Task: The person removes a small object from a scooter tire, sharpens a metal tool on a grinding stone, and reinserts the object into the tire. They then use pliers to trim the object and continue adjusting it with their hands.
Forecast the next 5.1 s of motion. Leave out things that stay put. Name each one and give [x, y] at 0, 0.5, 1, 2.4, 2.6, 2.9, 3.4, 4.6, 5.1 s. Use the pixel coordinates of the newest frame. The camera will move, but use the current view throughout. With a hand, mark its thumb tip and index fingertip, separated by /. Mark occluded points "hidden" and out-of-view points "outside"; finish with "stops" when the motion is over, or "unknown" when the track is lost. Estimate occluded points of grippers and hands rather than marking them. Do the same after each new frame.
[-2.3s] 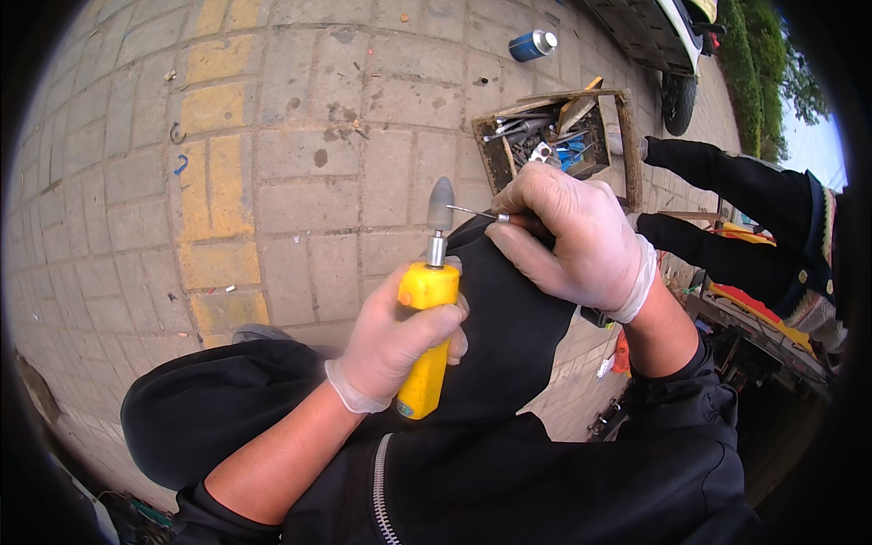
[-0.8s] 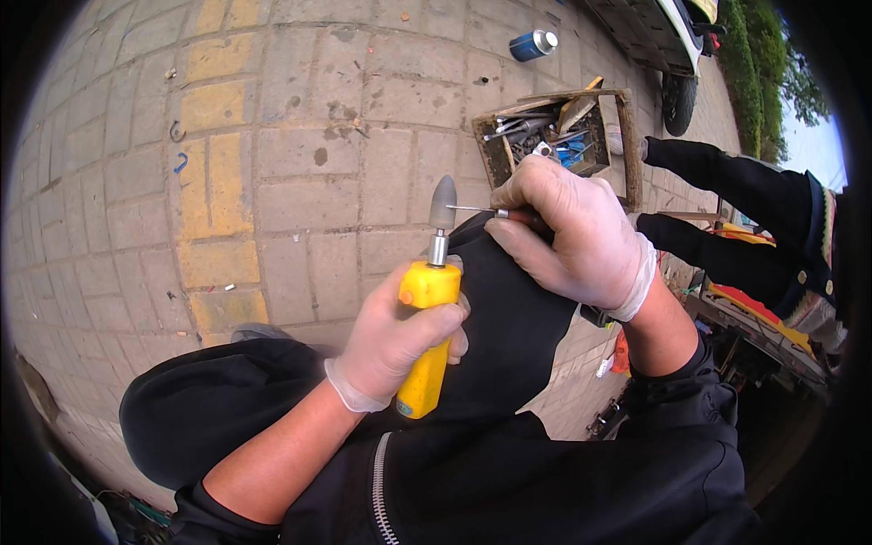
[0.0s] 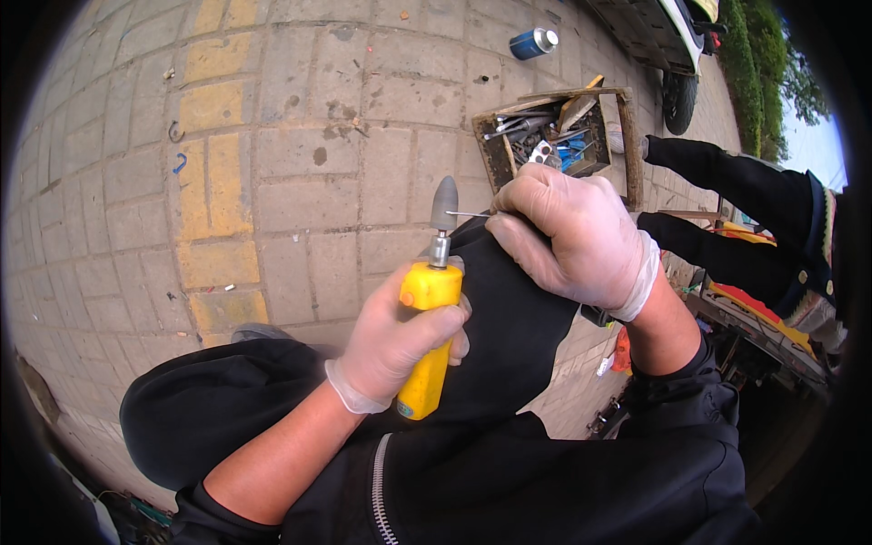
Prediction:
wooden-handled awl: [496, 214] [505, 214] [531, 211] [505, 213] stops
right hand: [498, 226]/[517, 211] [506, 225]/[511, 204] [523, 220]/[530, 205] [505, 226]/[512, 203] stops

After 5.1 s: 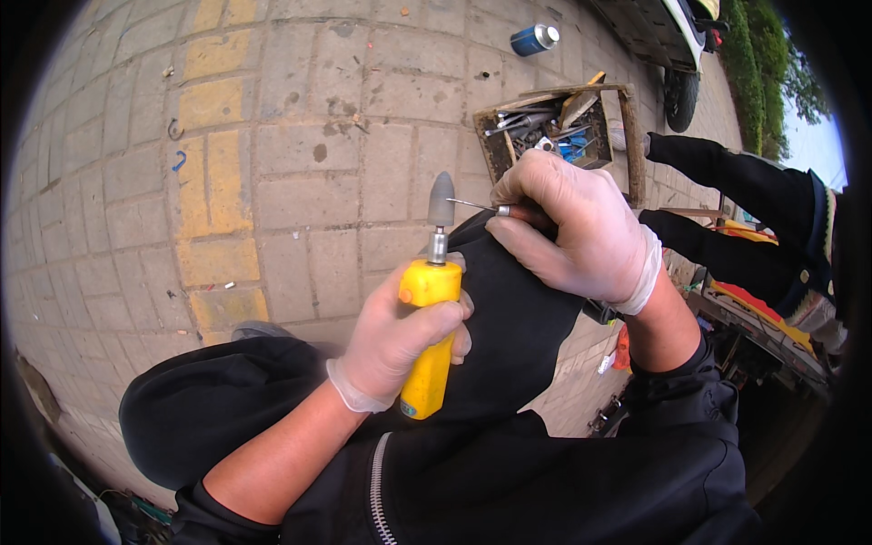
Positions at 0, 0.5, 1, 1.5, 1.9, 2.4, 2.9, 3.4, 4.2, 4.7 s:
yellow rotary grinder: [430, 322] [430, 323] [431, 323] [431, 323] [431, 324] [431, 324] [431, 324] [455, 278] [495, 195] [548, 183]
wooden-handled awl: [507, 211] [499, 210] [510, 209] [510, 213] [503, 210] [508, 211] [509, 208] [507, 210] [591, 184] [600, 229]
right hand: [504, 221]/[512, 198] [509, 216]/[514, 201] [508, 220]/[517, 201] [506, 224]/[516, 198] [506, 222]/[515, 201] [504, 225]/[516, 200] [509, 220]/[517, 198] [509, 222]/[515, 204] [583, 187]/[576, 184] [593, 220]/[583, 218]

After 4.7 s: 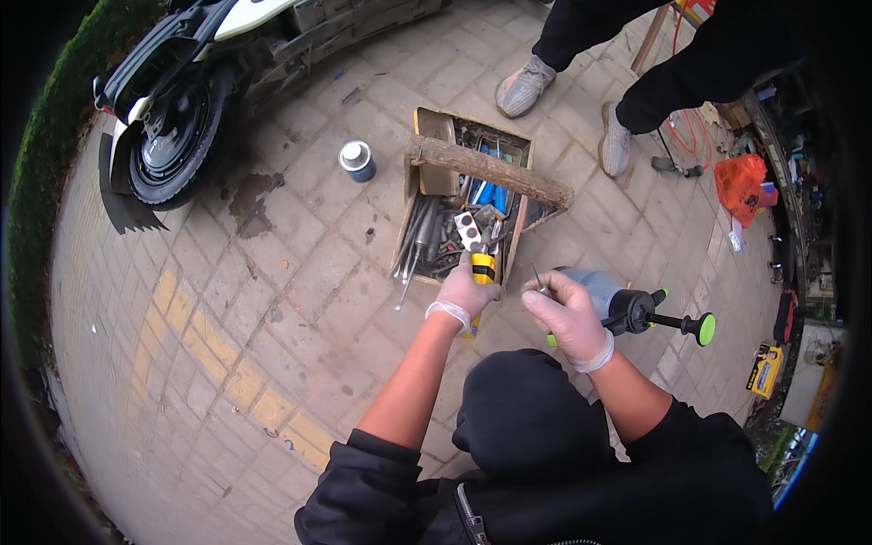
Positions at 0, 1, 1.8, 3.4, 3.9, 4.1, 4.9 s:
yellow rotary grinder: [481, 274] [469, 242] hidden hidden hidden hidden hidden
wooden-handled awl: [542, 287] hidden [309, 155] [216, 194] [212, 183] stops
left hand: [498, 288]/[464, 256] [186, 208]/[183, 175] [178, 178]/[195, 149] [237, 120]/[249, 107] stops
right hand: [522, 297]/[519, 294] [493, 132]/[511, 130] [297, 154]/[306, 150] [214, 194]/[220, 185] [208, 188]/[215, 179] stops

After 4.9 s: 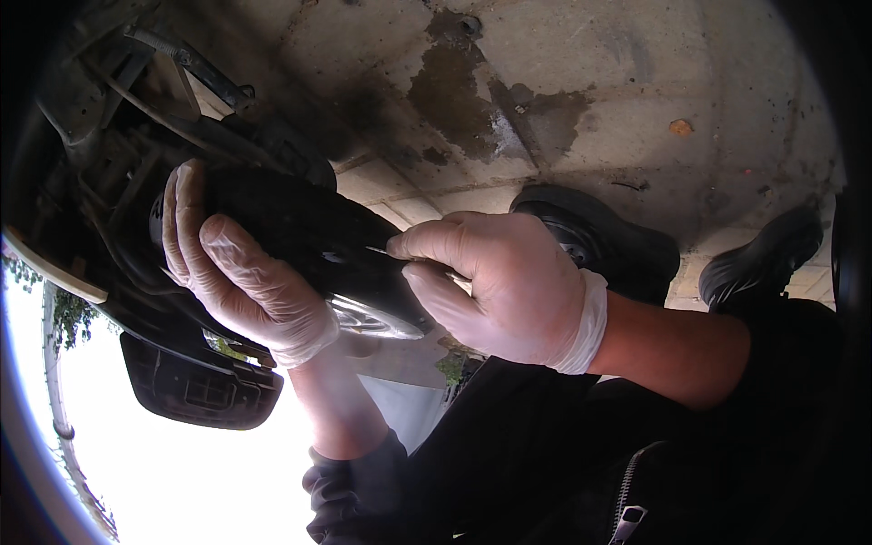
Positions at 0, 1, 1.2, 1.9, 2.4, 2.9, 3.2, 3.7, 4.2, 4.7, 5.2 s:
wooden-handled awl: [414, 260] [398, 248] [383, 243] [386, 236] [390, 243] [386, 238] [444, 222] [411, 255] [409, 256] [386, 254] [378, 252]
left hand: [213, 229]/[190, 168] [227, 223]/[204, 164] stops
right hand: [414, 270]/[406, 246] [409, 254]/[412, 247] [416, 253]/[416, 246] [430, 229]/[424, 228] [414, 254]/[412, 245] [420, 220]/[417, 222] [464, 204]/[455, 207] [418, 270]/[400, 248] [413, 272]/[398, 248] [389, 272]/[389, 270] [382, 271]/[380, 260]

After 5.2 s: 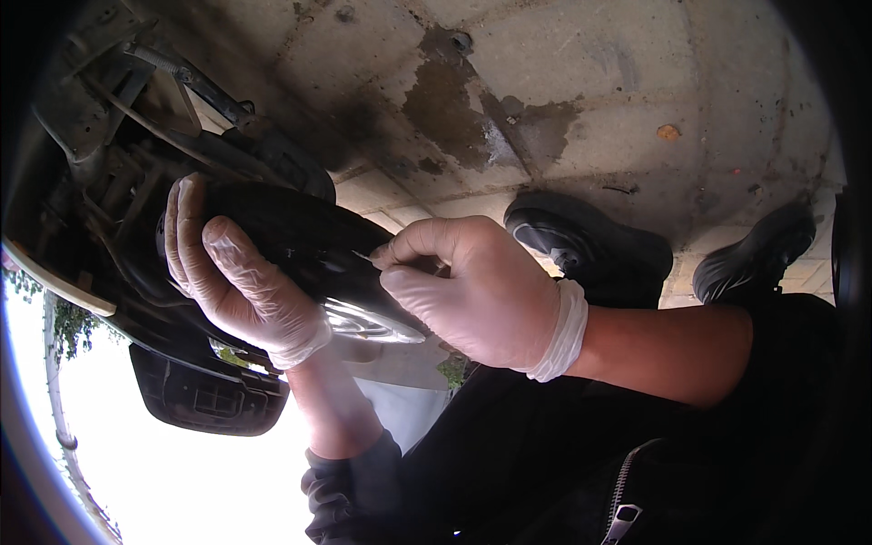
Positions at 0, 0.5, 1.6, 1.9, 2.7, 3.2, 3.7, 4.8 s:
wooden-handled awl: [377, 263] [376, 261] [366, 247] [366, 251] [367, 249] [374, 242] [366, 234] [377, 248]
left hand: [211, 229]/[193, 183] [215, 217]/[193, 179] [207, 217]/[186, 178] [207, 212]/[188, 178] [205, 209]/[187, 175] [193, 218]/[179, 180] [190, 221]/[180, 180] [186, 229]/[180, 185]
right hand: [382, 281]/[379, 270] [379, 283]/[378, 267] [384, 260]/[380, 258] [369, 271]/[371, 272] [373, 268]/[374, 264] [378, 256]/[370, 244] [386, 247]/[376, 244] [393, 258]/[382, 246]

